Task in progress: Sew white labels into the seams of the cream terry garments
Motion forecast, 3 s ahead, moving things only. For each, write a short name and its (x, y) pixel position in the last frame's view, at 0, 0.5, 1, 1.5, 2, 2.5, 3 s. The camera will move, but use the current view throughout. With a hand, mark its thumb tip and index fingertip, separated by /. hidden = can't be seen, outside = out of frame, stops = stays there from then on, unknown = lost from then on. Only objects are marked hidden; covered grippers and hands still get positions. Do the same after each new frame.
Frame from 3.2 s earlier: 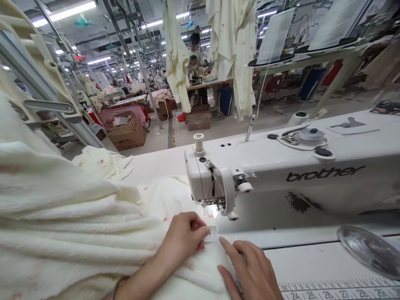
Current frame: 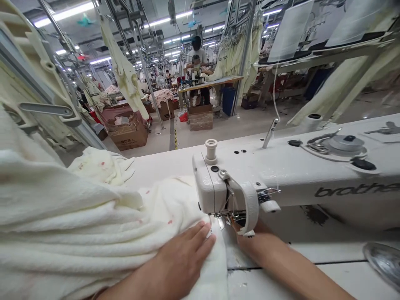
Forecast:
left hand: (199, 257)/(215, 238) (201, 257)/(216, 238) (196, 254)/(214, 238) (195, 254)/(213, 239) (193, 249)/(213, 234) (189, 247)/(211, 230) (196, 236)/(208, 221)

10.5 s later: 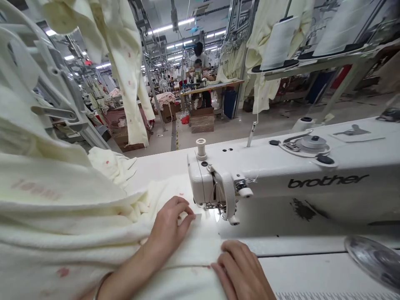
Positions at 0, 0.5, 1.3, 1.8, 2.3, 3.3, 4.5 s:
cream terry garment: (94, 229) (106, 224) (110, 222) (105, 224) (106, 222) (104, 220) (109, 217)
small white label: (196, 218) (212, 233) (211, 233) (211, 233) (212, 234) (207, 218) (207, 215)
left hand: (191, 217)/(193, 222) (208, 229)/(206, 235) (208, 228)/(207, 233) (201, 266)/(212, 243) (201, 272)/(215, 243) (194, 250)/(208, 228) (195, 243)/(209, 224)

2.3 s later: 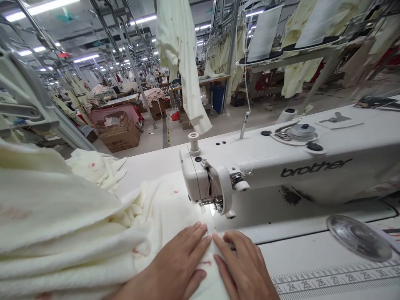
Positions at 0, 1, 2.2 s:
small white label: (209, 230) (203, 215) (203, 211)
left hand: (199, 270)/(212, 239) (192, 249)/(204, 225) (193, 241)/(205, 220)

